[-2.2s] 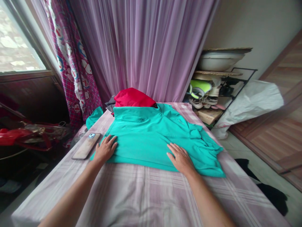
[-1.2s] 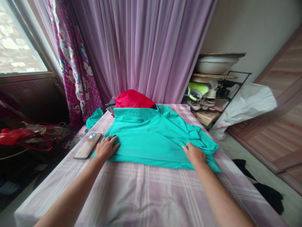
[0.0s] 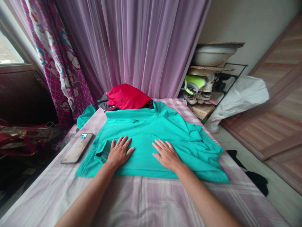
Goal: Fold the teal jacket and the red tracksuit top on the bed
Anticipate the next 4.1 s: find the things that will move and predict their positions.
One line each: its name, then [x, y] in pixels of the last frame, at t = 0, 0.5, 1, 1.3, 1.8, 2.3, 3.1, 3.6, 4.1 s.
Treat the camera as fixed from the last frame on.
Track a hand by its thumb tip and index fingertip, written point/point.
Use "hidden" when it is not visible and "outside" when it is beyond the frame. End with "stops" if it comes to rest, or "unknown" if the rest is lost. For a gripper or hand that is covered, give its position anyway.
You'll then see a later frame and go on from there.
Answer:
teal jacket: [149, 143] [148, 143] [149, 145] [151, 145] [148, 144] [147, 143] [148, 151] [148, 146] [149, 146]
left hand: [133, 148]/[131, 139] [134, 148]/[132, 139] [133, 148]/[132, 138] [121, 146]/[117, 136] [121, 147]/[117, 138] [120, 148]/[118, 138] [119, 150]/[117, 140] [120, 148]/[118, 138] [121, 147]/[118, 138]
right hand: [154, 153]/[153, 144] [167, 143]/[163, 137] [146, 143]/[145, 138] [146, 143]/[144, 138] [167, 143]/[164, 139] [179, 131]/[178, 131] [180, 116]/[182, 114] [170, 127]/[170, 122] [175, 131]/[174, 126]

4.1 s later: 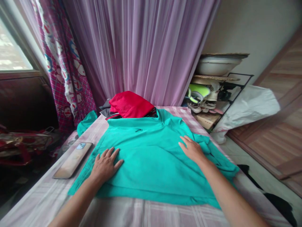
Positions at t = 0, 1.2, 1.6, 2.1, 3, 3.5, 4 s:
left hand: [122, 160]/[119, 149] [115, 120]/[113, 117] [120, 147]/[120, 141] [125, 158]/[123, 148] [137, 173]/[136, 160] [117, 169]/[116, 158] [103, 164]/[100, 160]
right hand: [181, 142]/[180, 137] [171, 149]/[169, 145] [171, 148]/[170, 144] [153, 161]/[151, 151] [178, 167]/[173, 160] [176, 168]/[171, 162] [177, 168]/[172, 163]

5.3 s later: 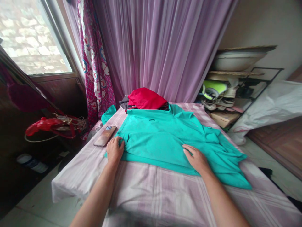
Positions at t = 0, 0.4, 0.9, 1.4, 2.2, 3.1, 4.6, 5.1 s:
teal jacket: [168, 142] [165, 140] [165, 140] [166, 140] [166, 140] [163, 140] [161, 142] [164, 144]
left hand: [122, 141]/[123, 140] [123, 140]/[123, 139] [123, 140]/[123, 139] [124, 141]/[121, 141] [123, 140]/[121, 141] [140, 142]/[138, 134] stops
right hand: [184, 149]/[180, 147] [184, 149]/[180, 146] [184, 149]/[180, 146] [185, 149]/[180, 146] [186, 141]/[187, 141] [169, 145]/[167, 138] [214, 138]/[219, 140] [215, 137]/[219, 138]

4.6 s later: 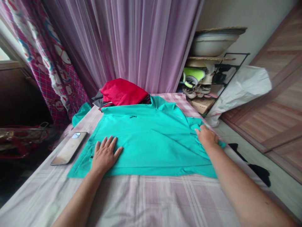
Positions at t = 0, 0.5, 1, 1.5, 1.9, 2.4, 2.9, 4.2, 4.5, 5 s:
left hand: [121, 148]/[116, 138] [122, 148]/[117, 138] [122, 147]/[117, 138] [121, 147]/[117, 137] [120, 146]/[117, 137] [116, 151]/[116, 149] [97, 173]/[108, 164] [96, 146]/[97, 138] [97, 144]/[96, 138] [124, 145]/[120, 136]
right hand: [197, 129]/[201, 129] [198, 128]/[201, 128] [181, 134]/[182, 129] [166, 151]/[161, 143] [199, 132]/[192, 136] [200, 168]/[197, 167] [212, 163]/[197, 157] [159, 148]/[157, 140] [159, 148]/[156, 140] [145, 145]/[144, 136]

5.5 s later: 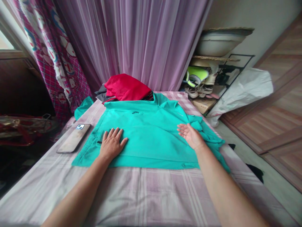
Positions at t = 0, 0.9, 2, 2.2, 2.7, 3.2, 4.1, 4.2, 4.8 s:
teal jacket: [148, 135] [149, 136] [150, 138] [151, 139] [152, 136] [151, 141] [147, 135] [150, 135] [148, 142]
left hand: [126, 139]/[122, 130] [126, 139]/[123, 131] [125, 138]/[123, 131] [122, 127]/[121, 128] [131, 103]/[130, 102] [130, 122]/[131, 124] [110, 118]/[117, 116] [109, 115]/[115, 114] [105, 125]/[111, 125]
right hand: [186, 123]/[179, 126] [178, 132]/[175, 133] [161, 142]/[157, 136] [161, 142]/[157, 136] [159, 144]/[156, 137] [165, 134]/[161, 130] [167, 91]/[166, 91] [173, 87]/[173, 87] [177, 121]/[176, 126]

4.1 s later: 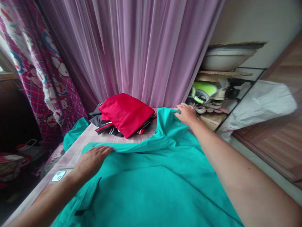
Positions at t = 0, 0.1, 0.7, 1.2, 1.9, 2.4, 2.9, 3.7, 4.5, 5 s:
teal jacket: [156, 183] [160, 185] [161, 208] [160, 203] [160, 197] [159, 195] [158, 189] [159, 193] [163, 194] [165, 193]
left hand: [104, 156]/[113, 151] [102, 152]/[111, 147] [95, 172]/[105, 167] [95, 175]/[104, 173] [106, 153]/[107, 151] [105, 150]/[102, 150] [107, 149]/[107, 144] [118, 157]/[113, 146] unknown
right hand: [175, 114]/[174, 113] [184, 111]/[184, 110] [206, 175]/[201, 176] [217, 173]/[221, 171] [208, 140]/[206, 135] [200, 138]/[204, 135] [195, 136]/[200, 135] [187, 149]/[188, 142] [163, 169]/[159, 162] [164, 168]/[162, 171]

